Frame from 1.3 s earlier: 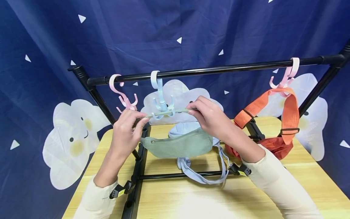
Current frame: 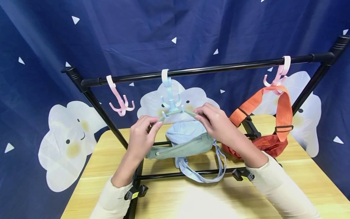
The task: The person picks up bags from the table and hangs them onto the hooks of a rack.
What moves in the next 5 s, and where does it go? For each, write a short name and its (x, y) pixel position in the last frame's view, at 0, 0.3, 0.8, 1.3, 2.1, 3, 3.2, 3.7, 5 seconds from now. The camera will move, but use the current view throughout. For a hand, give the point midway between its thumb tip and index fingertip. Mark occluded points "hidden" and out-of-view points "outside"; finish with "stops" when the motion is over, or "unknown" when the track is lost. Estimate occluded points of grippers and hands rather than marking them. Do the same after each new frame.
green waist bag: (183, 148) (184, 151) (184, 155) (184, 155) (182, 155) (181, 154) (179, 153) stops
left hand: (160, 122) (162, 124) (161, 127) (160, 129) (157, 132) (154, 146) (162, 150) (183, 163) (198, 178)
right hand: (194, 117) (194, 120) (193, 122) (197, 124) (207, 130) (219, 147) (220, 150) (217, 163) (216, 181)

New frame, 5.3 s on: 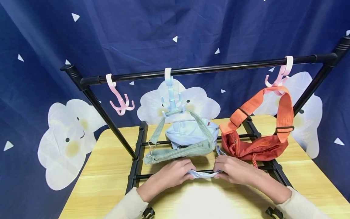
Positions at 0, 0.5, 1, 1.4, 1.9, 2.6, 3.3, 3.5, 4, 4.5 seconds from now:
green waist bag: (180, 153) (180, 153) (180, 153) (180, 153) (180, 153) (168, 148) (171, 145) (171, 142) (164, 134) (163, 132)
light blue bag: (189, 133) (190, 134) (190, 135) (191, 137) (196, 139) (204, 148) (207, 148) (207, 147) stops
left hand: (194, 176) (189, 174) (184, 169) (181, 168) (178, 168) (178, 157) (175, 144) (173, 139) (161, 132) (159, 132)
right hand: (215, 178) (210, 171) (208, 167) (208, 165) (209, 167) (207, 184) (218, 182) (225, 175) (241, 159) (241, 157)

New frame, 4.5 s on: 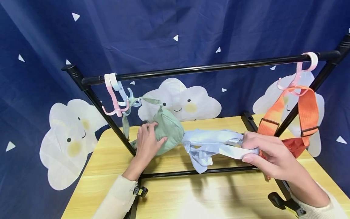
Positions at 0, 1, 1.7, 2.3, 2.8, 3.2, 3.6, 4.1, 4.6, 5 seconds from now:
green waist bag: (164, 132) (162, 149) (173, 159) stops
light blue bag: (211, 144) (212, 149) (213, 159) (195, 178) (167, 177) (152, 167) (138, 158) (127, 157) (129, 158) (130, 160)
left hand: (160, 131) (185, 141) (185, 132) (146, 138) (119, 129) (101, 124) (92, 115) (87, 101) (86, 99) (93, 101)
right hand: (244, 157) (228, 105) (207, 109) (190, 123) (167, 120) (146, 118) (133, 111) (128, 103) (129, 104) (136, 110)

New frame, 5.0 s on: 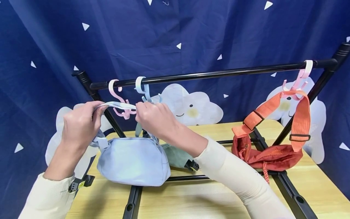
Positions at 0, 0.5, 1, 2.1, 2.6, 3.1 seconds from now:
light blue bag: (134, 162) (135, 163) (136, 166) (136, 173) stops
left hand: (100, 105) (105, 108) (107, 113) (103, 122) (108, 128) (116, 137)
right hand: (140, 113) (142, 115) (143, 117) (132, 127) (133, 131) (141, 139)

